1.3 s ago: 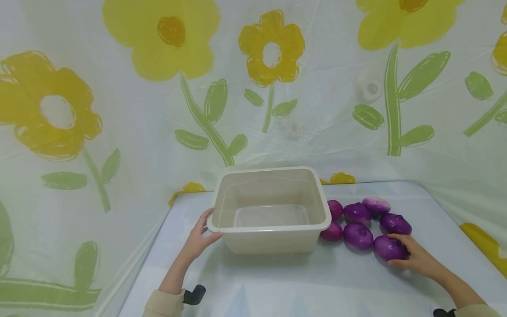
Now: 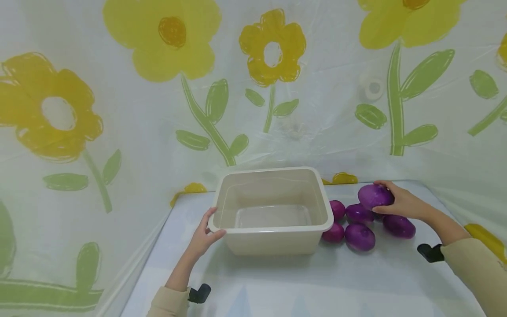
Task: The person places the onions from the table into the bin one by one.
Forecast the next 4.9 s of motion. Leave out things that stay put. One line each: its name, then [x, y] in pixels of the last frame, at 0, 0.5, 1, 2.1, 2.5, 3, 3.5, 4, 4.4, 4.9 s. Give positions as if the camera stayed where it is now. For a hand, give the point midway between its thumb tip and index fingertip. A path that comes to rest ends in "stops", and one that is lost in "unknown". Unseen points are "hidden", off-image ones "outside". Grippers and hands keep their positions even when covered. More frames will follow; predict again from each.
purple onion: [375, 197] [341, 170] [304, 166] hidden hidden hidden hidden hidden hidden hidden
purple onion: [360, 237] [360, 237] [360, 237] [360, 237] [360, 237] [360, 237] [359, 240] [367, 215] [351, 180] [318, 162]
right hand: [374, 196] [340, 170] [302, 164] [325, 164] [357, 200] [357, 231] [357, 240] [365, 213] [348, 177] [315, 161]

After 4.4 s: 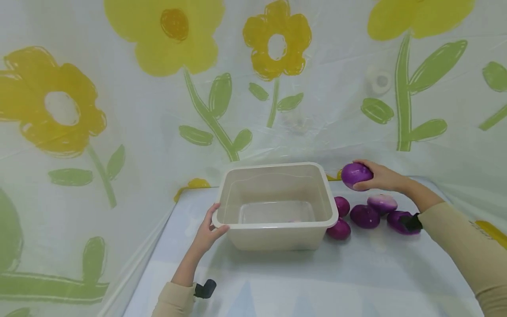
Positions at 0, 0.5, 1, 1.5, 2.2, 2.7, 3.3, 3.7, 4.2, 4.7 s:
purple onion: [356, 176] [323, 158] [290, 165] [281, 185] [260, 222] stops
right hand: [354, 174] [319, 157] [286, 164] [278, 167] [318, 154] [362, 168] [369, 197] [364, 207] [362, 215] [361, 217]

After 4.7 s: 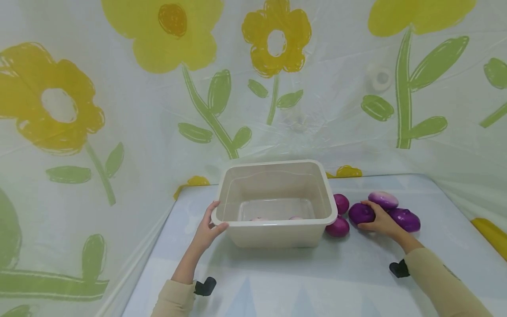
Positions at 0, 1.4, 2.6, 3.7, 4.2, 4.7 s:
dark purple onion: [362, 215] [349, 160] [293, 161] [301, 206] stops
right hand: [360, 214] [347, 159] [290, 160] [317, 151] [364, 158] [393, 181]

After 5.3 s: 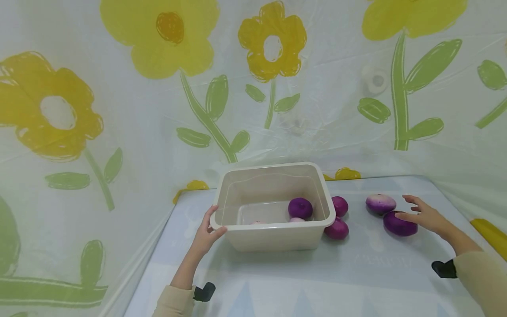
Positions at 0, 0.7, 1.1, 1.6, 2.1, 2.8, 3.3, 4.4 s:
dark purple onion: [400, 224] [400, 222] [399, 221] [400, 214] [397, 196] [345, 153] [297, 154] [276, 214]
right hand: [400, 206] [400, 220] [399, 220] [400, 213] [395, 195] [342, 152] [294, 152] [333, 144]

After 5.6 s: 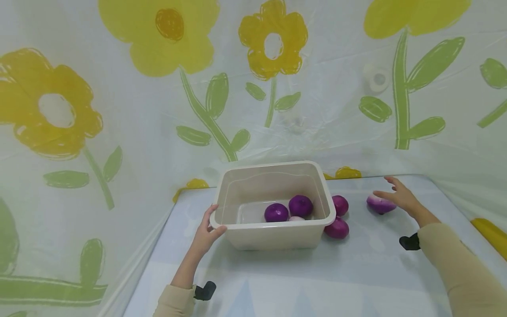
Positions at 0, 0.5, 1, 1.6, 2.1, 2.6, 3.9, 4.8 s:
purple and white onion: [381, 203] [380, 202] [379, 202] [378, 193] [368, 166] [331, 144] [275, 200] [275, 200]
right hand: [380, 184] [379, 196] [377, 201] [376, 192] [365, 166] [329, 145] [296, 150] [344, 187]

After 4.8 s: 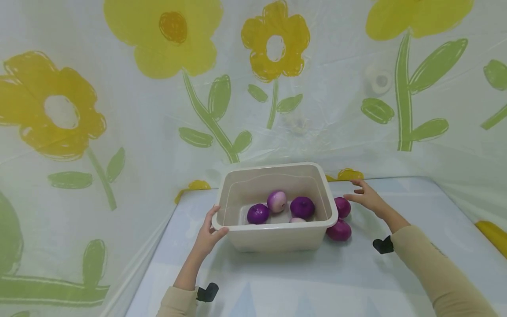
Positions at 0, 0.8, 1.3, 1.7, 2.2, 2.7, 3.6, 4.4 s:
reddish purple onion: [342, 207] [342, 206] [343, 206] [346, 201] [350, 188] [346, 163] [288, 160] hidden
right hand: [346, 188] [339, 204] [339, 205] [345, 198] [351, 185] [347, 158] [289, 148] [330, 152]

